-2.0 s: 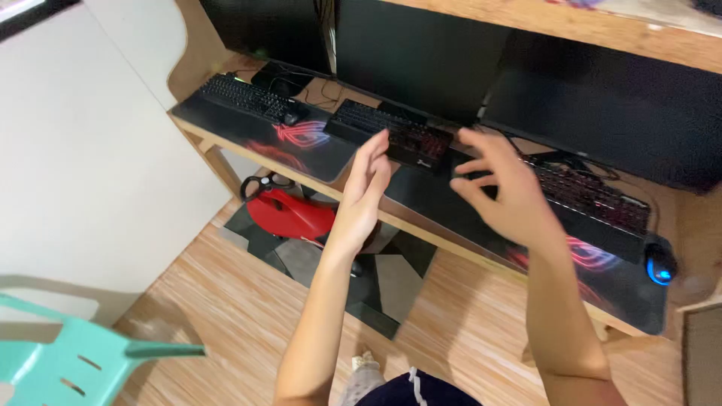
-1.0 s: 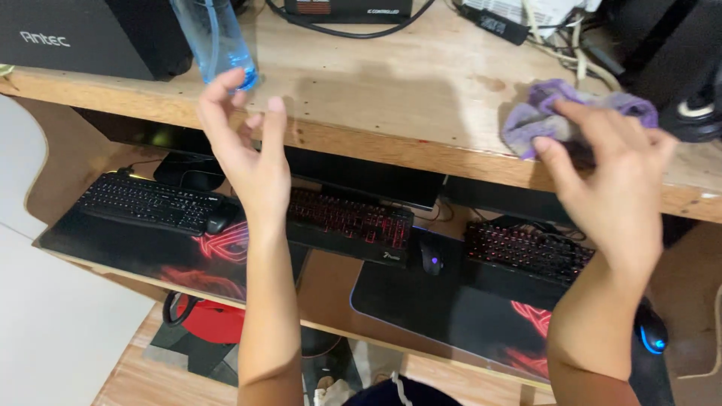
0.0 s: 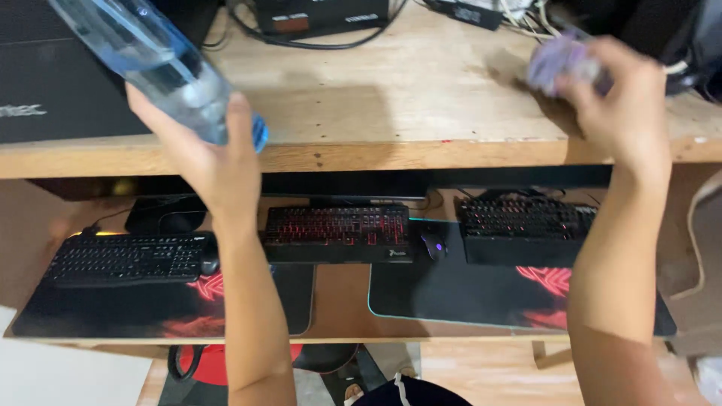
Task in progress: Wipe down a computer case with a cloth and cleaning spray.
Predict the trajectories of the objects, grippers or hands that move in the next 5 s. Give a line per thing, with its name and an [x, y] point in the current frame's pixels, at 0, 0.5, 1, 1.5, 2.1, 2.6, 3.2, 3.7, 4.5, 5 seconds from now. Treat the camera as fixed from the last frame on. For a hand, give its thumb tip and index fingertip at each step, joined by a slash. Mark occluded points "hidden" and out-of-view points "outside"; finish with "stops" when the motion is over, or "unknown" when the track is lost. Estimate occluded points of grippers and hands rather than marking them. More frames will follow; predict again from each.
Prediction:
blue spray bottle: [152, 56] [168, 49] [187, 44] [227, 48] [282, 35] [287, 29] [307, 43] [304, 57] [175, 69] [326, 93]
purple cleaning cloth: [564, 65] [494, 68] [323, 83] [452, 91] [591, 96] [472, 33] [389, 87] [360, 45] [433, 74] [487, 95]
left hand: [236, 109]/[136, 79] [239, 96]/[153, 65] [249, 97]/[176, 58] [272, 99]/[201, 57] [316, 93]/[257, 40] [336, 79]/[259, 45] [350, 88]/[273, 45] [346, 93]/[266, 50] [243, 106]/[138, 71] [369, 126]/[291, 79]
right hand: [561, 80]/[577, 65] [465, 82]/[480, 73] [291, 120]/[288, 96] [474, 112]/[459, 84] [601, 115]/[597, 101] [434, 58]/[449, 41] [397, 111]/[371, 92] [364, 74]/[360, 39] [254, 136]/[214, 107] [509, 119]/[490, 88]

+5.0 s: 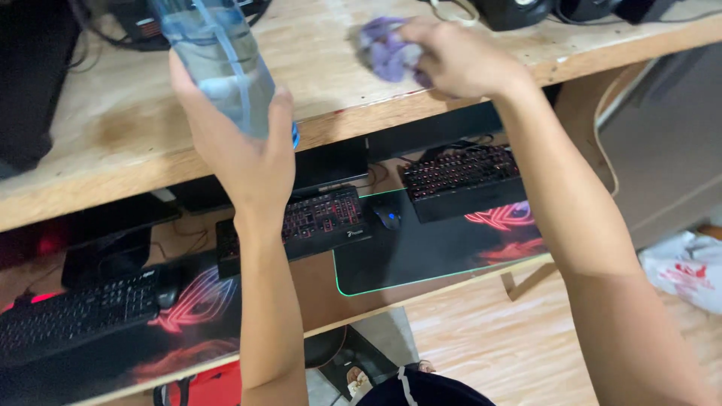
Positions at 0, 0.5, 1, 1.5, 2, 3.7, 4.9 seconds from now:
blue spray bottle: [220, 59] [357, 86] [674, 78] outside outside outside outside
purple cleaning cloth: [391, 48] [514, 89] outside outside outside outside outside
left hand: [280, 92]/[181, 54] [403, 138]/[327, 91] [678, 139]/[630, 79] outside outside outside outside
right hand: [417, 67]/[392, 40] [547, 116]/[530, 76] outside outside outside outside outside

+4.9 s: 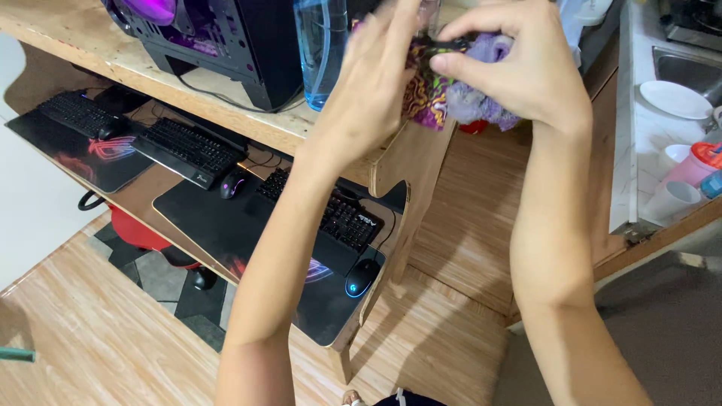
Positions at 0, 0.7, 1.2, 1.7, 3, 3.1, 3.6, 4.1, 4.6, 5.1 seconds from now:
purple cleaning cloth: [483, 88] [490, 46] [518, 57] hidden hidden hidden [433, 7] [396, 6] outside [436, 34]
purple patterned pouch: [426, 81] [371, 54] [401, 39] [425, 66] [444, 10] [445, 7] [418, 82] [419, 74] [501, 85] [446, 115]
pack of cotton swabs: hidden hidden [454, 55] [470, 70] [443, 76] [443, 71] [437, 81] [433, 73] [514, 93] [462, 81]
roll-on deodorant with dark cap: [434, 8] [434, 8] [434, 8] [434, 8] [434, 8] [434, 8] [434, 8] outside [613, 58] [479, 112]
left hand: [399, 66]/outside [343, 35]/[327, 8] [408, 20]/[394, 19] [462, 18]/[456, 16] [434, 69]/outside [435, 61]/outside [427, 59]/outside [419, 54]/[413, 4] [498, 75]/[500, 14] [460, 43]/outside
right hand: [445, 59]/[449, 39] [402, 49]/[413, 31] [501, 21]/[503, 13] unknown

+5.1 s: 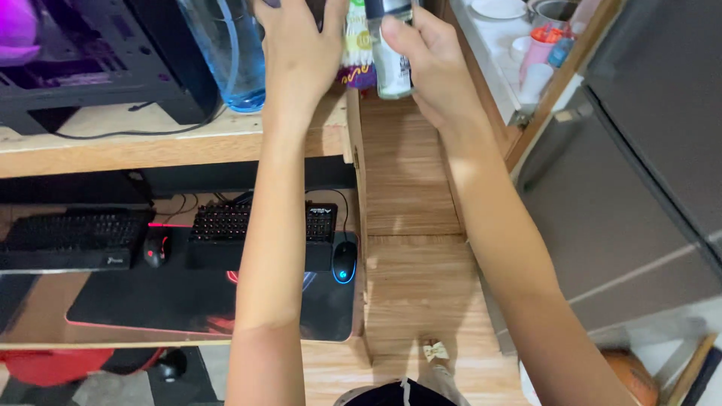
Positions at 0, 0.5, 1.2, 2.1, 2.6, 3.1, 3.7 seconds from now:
purple cleaning cloth: outside [302, 36] hidden hidden hidden hidden hidden
purple patterned pouch: [357, 70] [513, 82] outside hidden hidden hidden hidden
pack of cotton swabs: [358, 34] [530, 99] outside hidden hidden hidden hidden
roll-on deodorant with dark cap: [391, 47] [557, 143] outside hidden hidden hidden hidden
left hand: [342, 1]/outside [513, 107]/[497, 71] outside unknown
right hand: [389, 28]/[371, 16] [566, 152]/[545, 115] outside unknown

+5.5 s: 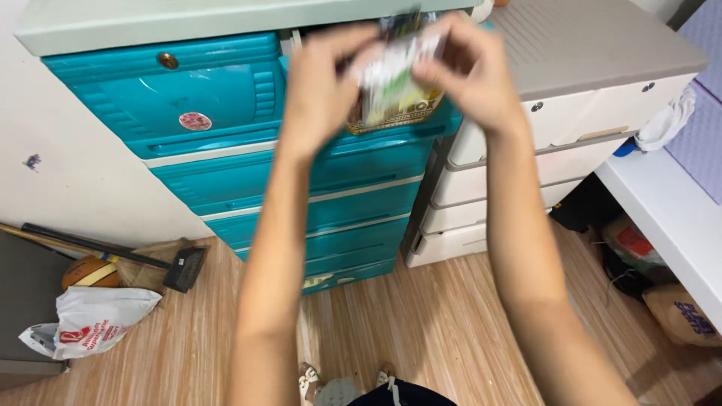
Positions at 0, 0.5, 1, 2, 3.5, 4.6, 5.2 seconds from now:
purple patterned pouch: [389, 62] outside [389, 3] hidden hidden hidden hidden
pack of cotton swabs: [397, 77] outside [385, 18] hidden hidden hidden hidden
teal drawer with Golden Box label: [378, 104] [378, 104] [378, 104] [396, 88] hidden hidden hidden
left hand: [370, 50]/[369, 33] outside [350, 19]/[373, 1] [391, 56]/[385, 9] outside unknown
right hand: [413, 69]/[415, 44] outside [402, 20]/outside [417, 38]/outside outside unknown

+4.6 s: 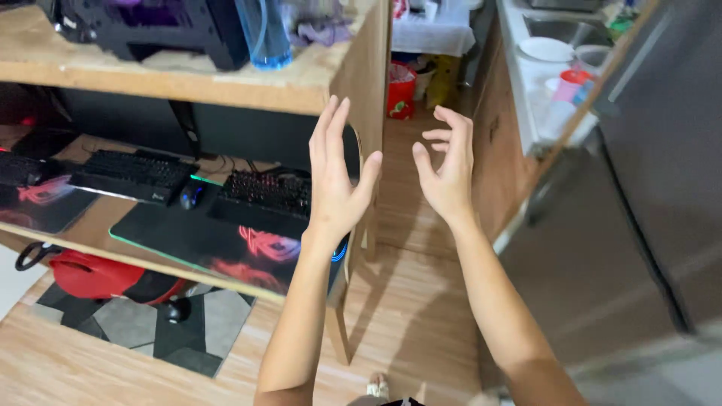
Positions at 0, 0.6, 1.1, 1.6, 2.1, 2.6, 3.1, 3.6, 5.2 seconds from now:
left hand: [380, 157]/[345, 104] outside outside outside outside outside outside outside outside
right hand: [420, 147]/[442, 110] outside outside outside outside outside outside outside unknown

